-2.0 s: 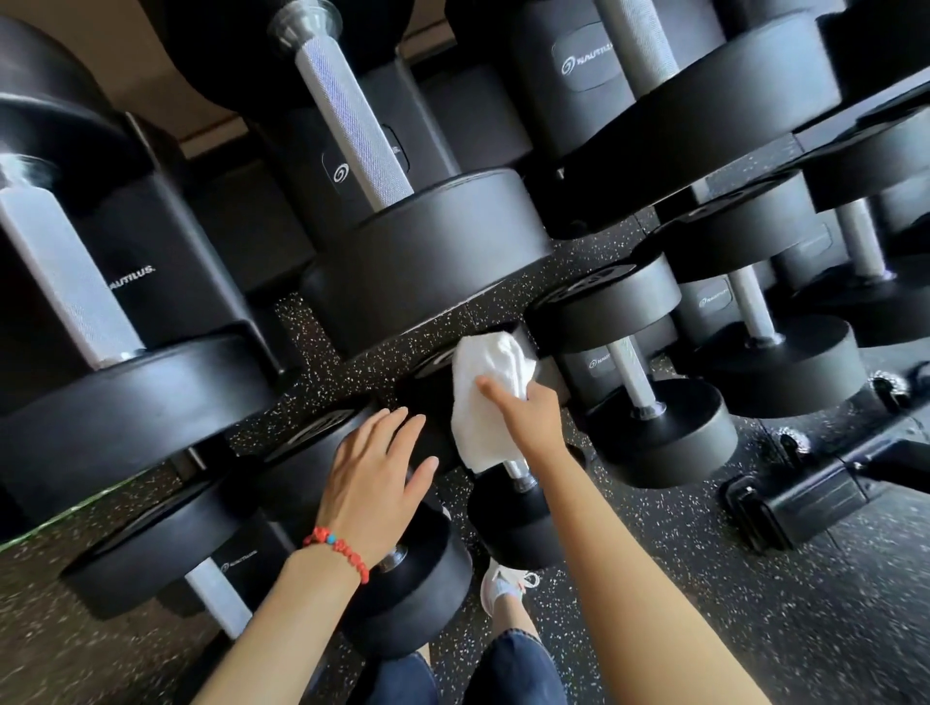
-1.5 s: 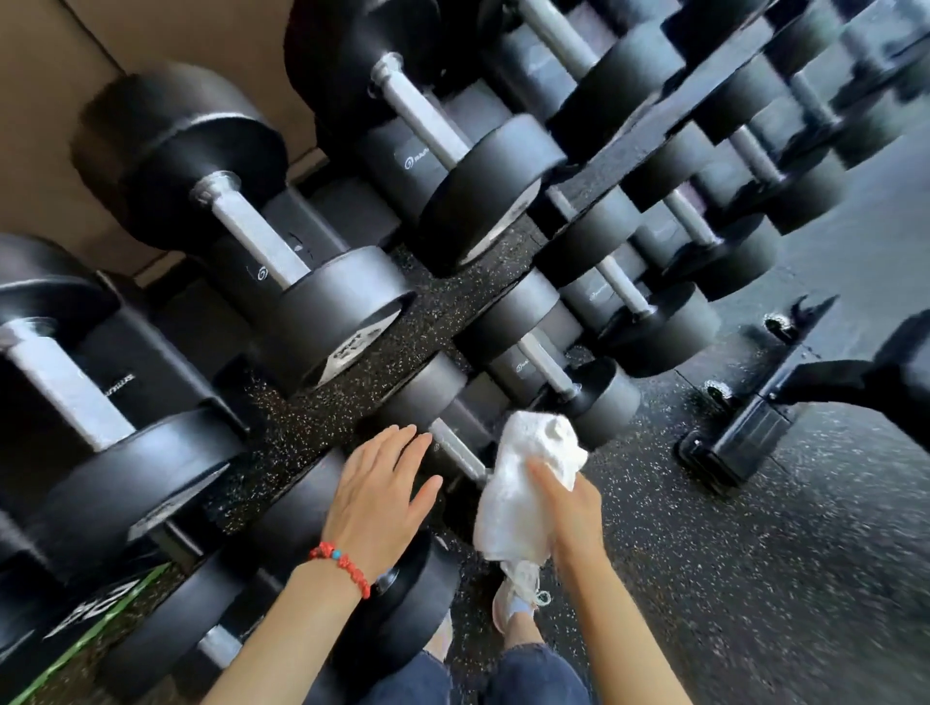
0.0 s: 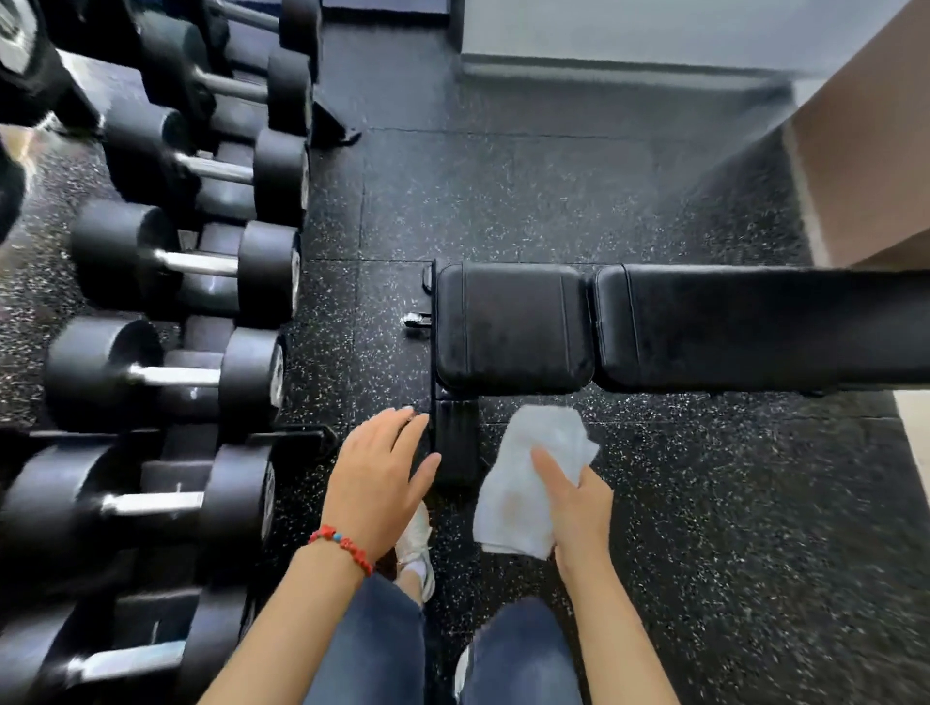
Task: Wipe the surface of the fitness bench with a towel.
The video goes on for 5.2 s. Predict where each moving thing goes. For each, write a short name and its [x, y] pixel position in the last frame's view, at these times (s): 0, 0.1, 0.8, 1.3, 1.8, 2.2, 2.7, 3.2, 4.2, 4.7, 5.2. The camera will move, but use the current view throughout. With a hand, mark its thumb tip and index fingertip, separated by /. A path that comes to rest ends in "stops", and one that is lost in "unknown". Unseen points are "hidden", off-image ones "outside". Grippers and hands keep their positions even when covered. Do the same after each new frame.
white towel: [529, 478] [523, 440] [531, 336] [531, 343] [518, 306] [499, 306] [478, 341] [559, 328] [569, 348] [631, 342] [628, 327]
left hand: [432, 455]/[412, 426] [434, 411]/[416, 386] [473, 352]/[461, 336] [462, 356]/[450, 337] [459, 362]/[450, 340] [453, 360]/[448, 338] [438, 361]/[433, 340] [476, 341]/[472, 317] [504, 333]/[498, 308] [568, 327]/[561, 303] [567, 326]/[560, 301]
right hand: [533, 450]/[541, 458] [528, 413]/[535, 418] [526, 325]/[535, 337] [522, 340]/[535, 325] [507, 301]/[522, 289] [484, 297]/[502, 281] [463, 332]/[482, 319] [543, 321]/[562, 313] [556, 339]/[569, 330] [617, 333]/[634, 327] [618, 318]/[636, 308]

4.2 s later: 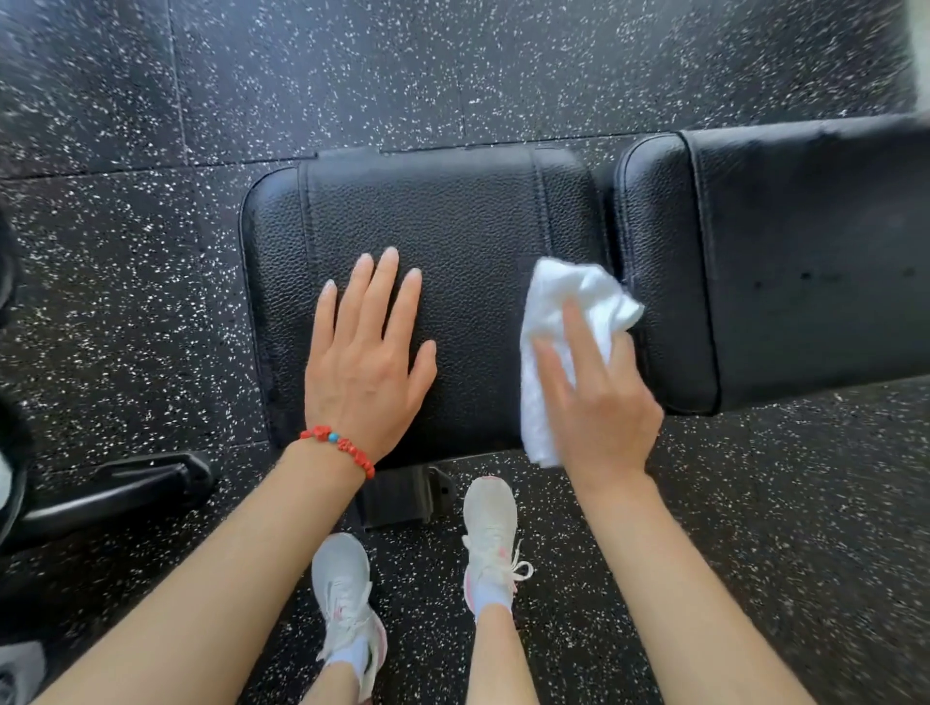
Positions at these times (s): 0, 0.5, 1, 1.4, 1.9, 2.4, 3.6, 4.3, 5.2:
white towel: [570, 352] [702, 320] [697, 285] [719, 247] [750, 215] [779, 203] [919, 287] outside outside
left hand: [421, 333]/[403, 272] [567, 304]/[548, 243] [564, 297]/[545, 238] [622, 264]/[606, 205] [643, 255]/[627, 198] [644, 255]/[625, 200] [805, 263]/[783, 206] [878, 235]/[852, 180] [899, 218]/[871, 169]
right hand: [541, 334]/[567, 307] [673, 303]/[707, 282] [674, 267]/[714, 238] [702, 228]/[728, 203] [731, 202]/[763, 179] [773, 188]/[795, 164] [900, 268]/[918, 256] outside outside

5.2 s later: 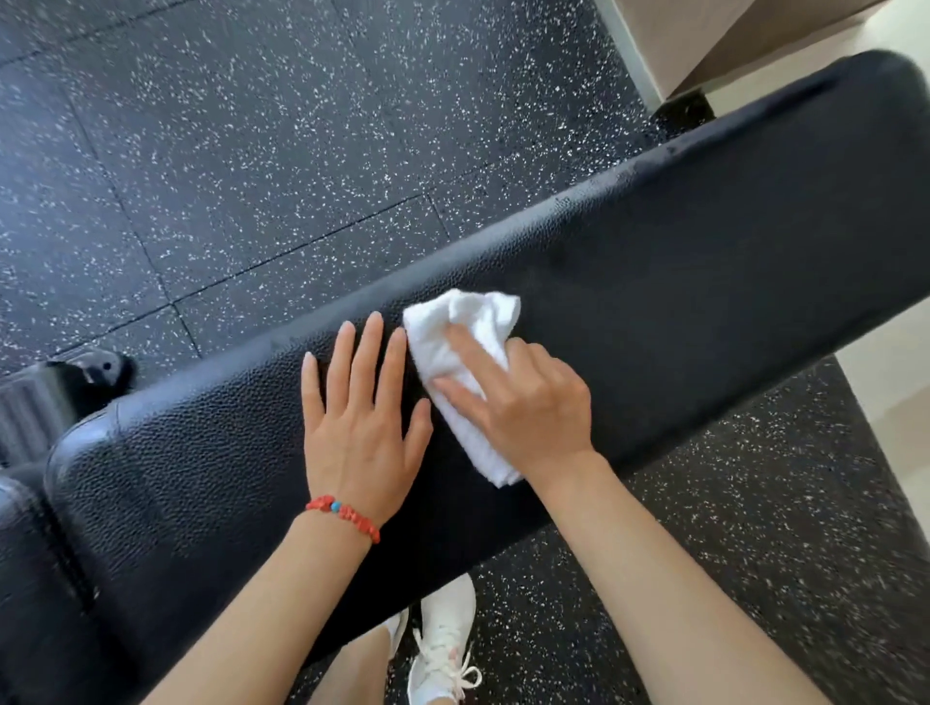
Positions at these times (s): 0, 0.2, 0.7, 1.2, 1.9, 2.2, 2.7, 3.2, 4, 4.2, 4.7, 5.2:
white towel: [465, 375] [570, 265] [519, 270] [552, 264] [724, 198] [655, 278] [673, 339] [632, 393] [810, 337] [840, 319] [844, 287] [814, 259]
left hand: [416, 392]/[386, 334] [417, 392]/[387, 331] [415, 390]/[386, 333] [501, 299]/[469, 251] [574, 300]/[547, 248] [574, 299]/[546, 246] [577, 307]/[553, 254] [545, 361]/[547, 306] [696, 300]/[690, 246] [742, 264]/[737, 210] [741, 264]/[733, 211] [740, 260]/[727, 211]
right hand: [442, 360]/[465, 321] [543, 243]/[569, 216] [488, 255]/[505, 231] [527, 252]/[543, 223] [692, 185]/[711, 159] [636, 263]/[651, 237] [663, 320]/[676, 298] [622, 379]/[643, 358] [789, 314]/[818, 302] [828, 291]/[848, 274] [840, 263]/[849, 247] [794, 246]/[825, 227]

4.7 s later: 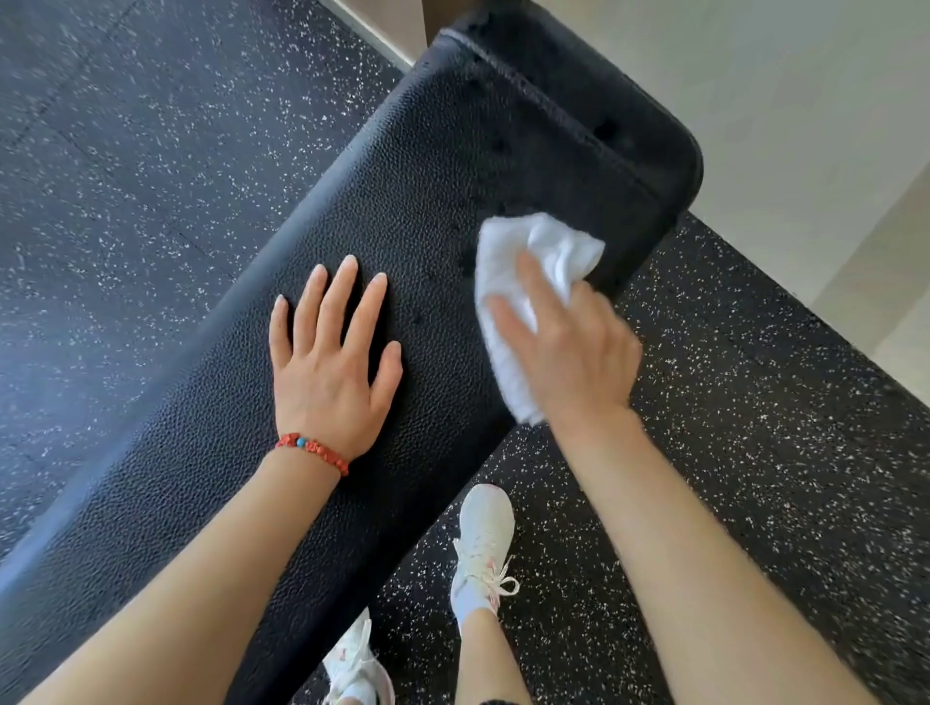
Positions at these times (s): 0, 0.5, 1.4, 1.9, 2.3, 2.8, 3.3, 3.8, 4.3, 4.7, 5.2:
white towel: [527, 305] [493, 281] [457, 194] [519, 53] [562, 79] [672, 169] [588, 304] [614, 423] outside outside hidden
left hand: [394, 337]/[373, 276] [389, 334]/[369, 277] [359, 250]/[333, 199] [403, 205]/[376, 156] [474, 185]/[449, 128] [499, 205]/[486, 145] [498, 295]/[484, 245] [484, 369]/[480, 290] [905, 651]/[796, 441] unknown
right hand: [499, 290]/[525, 252] [463, 278]/[493, 238] [421, 176]/[455, 146] [482, 30]/outside [530, 49]/[567, 21] [640, 151]/[677, 129] [549, 295]/[599, 265] [600, 399]/[643, 361] outside outside unknown

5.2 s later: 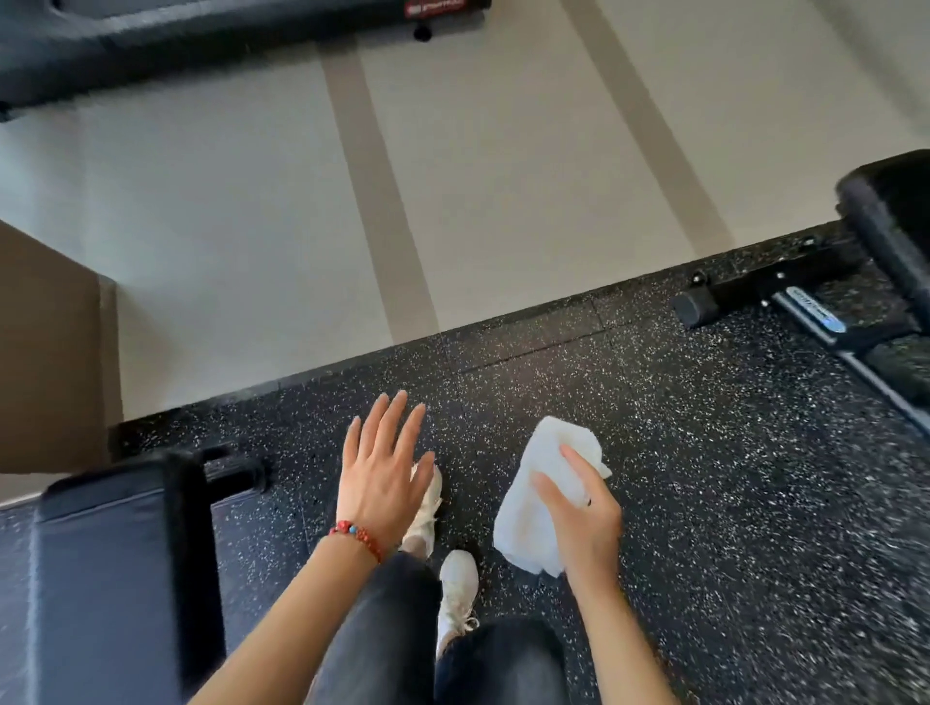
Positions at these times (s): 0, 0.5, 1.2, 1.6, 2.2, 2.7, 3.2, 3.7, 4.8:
white towel: [548, 494] [658, 317] outside outside outside outside [905, 185] [910, 181] outside
left hand: [430, 450]/[416, 417] [559, 279]/[548, 255] [876, 140]/[843, 138] outside outside [923, 163]/[899, 158] [877, 186]/[857, 175] [880, 184]/[860, 173] [913, 192]/[910, 181]
right hand: [534, 474]/[554, 443] [652, 300]/[679, 283] outside outside outside outside [905, 176]/[898, 175] [906, 175]/[902, 173] outside

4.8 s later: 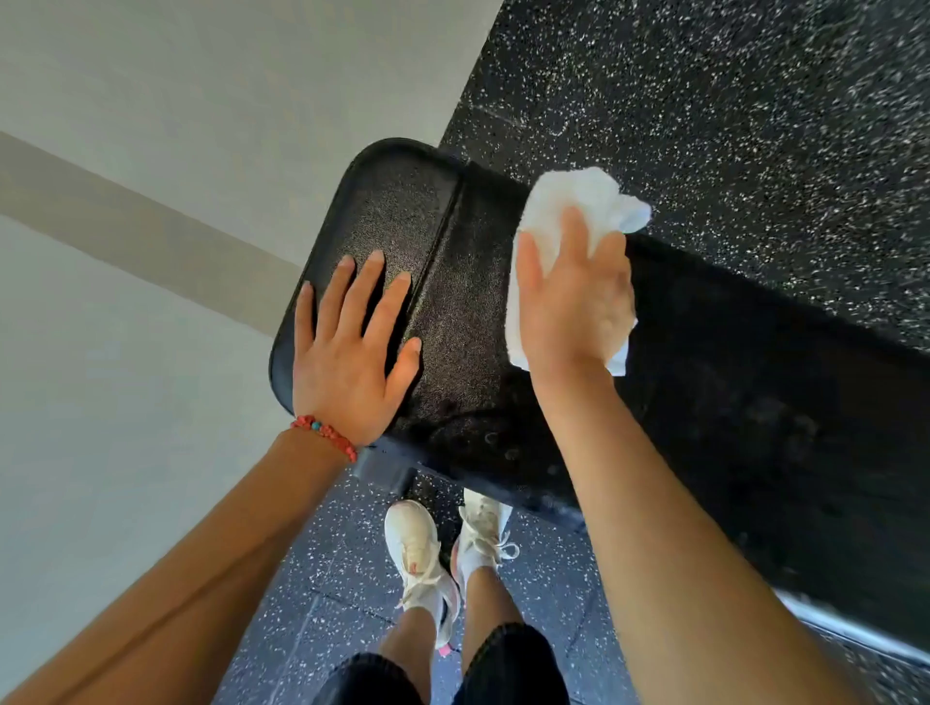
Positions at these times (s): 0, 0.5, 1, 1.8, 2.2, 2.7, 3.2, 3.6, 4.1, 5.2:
white towel: [571, 265] [649, 319] [643, 403] [492, 423] [691, 515] [688, 396] [842, 455] [812, 524] outside [923, 457]
left hand: [415, 329]/[400, 273] [412, 330]/[396, 273] [390, 337]/[398, 284] [425, 375]/[439, 316] [550, 407]/[557, 346] [557, 403]/[558, 344] [630, 420]/[633, 357] [645, 423]/[645, 360] [710, 454]/[718, 395] [736, 456]/[740, 397]
right hand: [531, 233]/[575, 205] [614, 303]/[643, 292] [640, 372]/[681, 362] [490, 403]/[513, 388] [693, 489]/[710, 476] [684, 374]/[715, 356] [853, 423]/[886, 416] [818, 501]/[825, 488] outside [914, 427]/outside

